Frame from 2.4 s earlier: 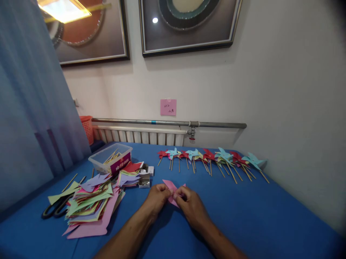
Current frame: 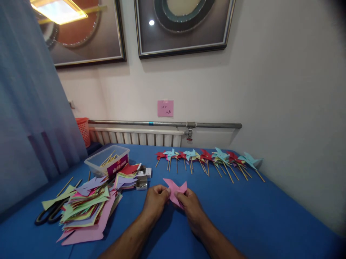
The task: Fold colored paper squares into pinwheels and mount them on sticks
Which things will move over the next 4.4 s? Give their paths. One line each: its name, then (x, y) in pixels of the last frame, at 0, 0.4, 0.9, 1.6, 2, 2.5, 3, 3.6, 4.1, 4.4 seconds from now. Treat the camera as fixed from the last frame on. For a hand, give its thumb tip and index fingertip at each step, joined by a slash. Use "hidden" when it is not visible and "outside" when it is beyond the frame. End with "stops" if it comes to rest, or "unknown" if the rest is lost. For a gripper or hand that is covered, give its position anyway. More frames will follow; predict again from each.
left hand: (173, 186)/(168, 197) (172, 185)/(168, 195) (168, 190)/(168, 188) (168, 189)/(170, 190) (169, 188)/(170, 193) (167, 188)/(169, 193) (171, 189)/(173, 194) (171, 191)/(175, 192) (167, 186)/(171, 187) (173, 191)/(170, 191)

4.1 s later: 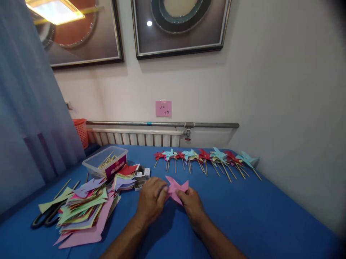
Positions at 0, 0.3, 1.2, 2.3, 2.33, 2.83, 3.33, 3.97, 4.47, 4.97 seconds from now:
pink paper pinwheel: (176, 190) (172, 193) (172, 194) (171, 195) (171, 195) (172, 196) (171, 196) (172, 196) (175, 193) (176, 191)
left hand: (165, 186)/(169, 187) (172, 191)/(169, 191) (146, 179)/(148, 182) (141, 186)/(143, 189) (140, 187)/(143, 189) (139, 187)/(141, 191) (138, 186)/(140, 190) (139, 180)/(140, 182) (150, 184)/(150, 188) unknown

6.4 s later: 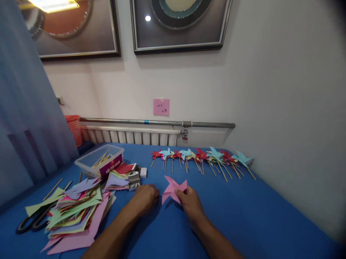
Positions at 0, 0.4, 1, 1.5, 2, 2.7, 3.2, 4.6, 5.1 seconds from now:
left hand: (155, 198)/(157, 201) (158, 194)/(159, 197) (153, 192)/(155, 193) (151, 192)/(151, 198) (150, 191)/(150, 194) (152, 194)/(155, 196) (152, 192)/(155, 196) (164, 186)/(166, 191) (167, 191)/(170, 194)

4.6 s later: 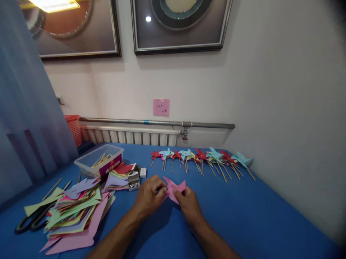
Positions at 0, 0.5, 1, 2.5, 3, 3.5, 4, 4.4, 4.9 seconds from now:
left hand: (164, 186)/(165, 191) (167, 191)/(170, 194) (166, 191)/(169, 194) (167, 189)/(168, 194) (165, 189)/(166, 193) (166, 186)/(166, 189) (172, 191)/(164, 193) stops

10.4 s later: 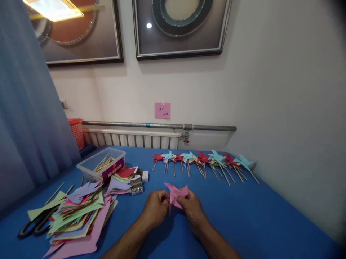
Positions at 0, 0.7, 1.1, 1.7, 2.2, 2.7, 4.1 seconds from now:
pink paper pinwheel: (175, 196) (176, 197) (167, 185) (159, 177) (158, 177) (161, 176) (232, 159)
wooden stick: hidden hidden (163, 207) (163, 196) (163, 195) (167, 194) (240, 171)
small metal thumbtack: hidden hidden (167, 184) (159, 177) (158, 177) (161, 176) hidden
left hand: (168, 202)/(170, 204) (166, 207)/(168, 209) (166, 197)/(162, 198) (164, 190)/(160, 192) (164, 188)/(160, 191) (170, 190)/(165, 195) (175, 203)/(171, 208)
right hand: (175, 195)/(174, 193) (177, 196)/(177, 194) (179, 186)/(180, 189) (167, 207)/(166, 211) (168, 205)/(167, 208) (173, 205)/(171, 208) (244, 176)/(244, 180)

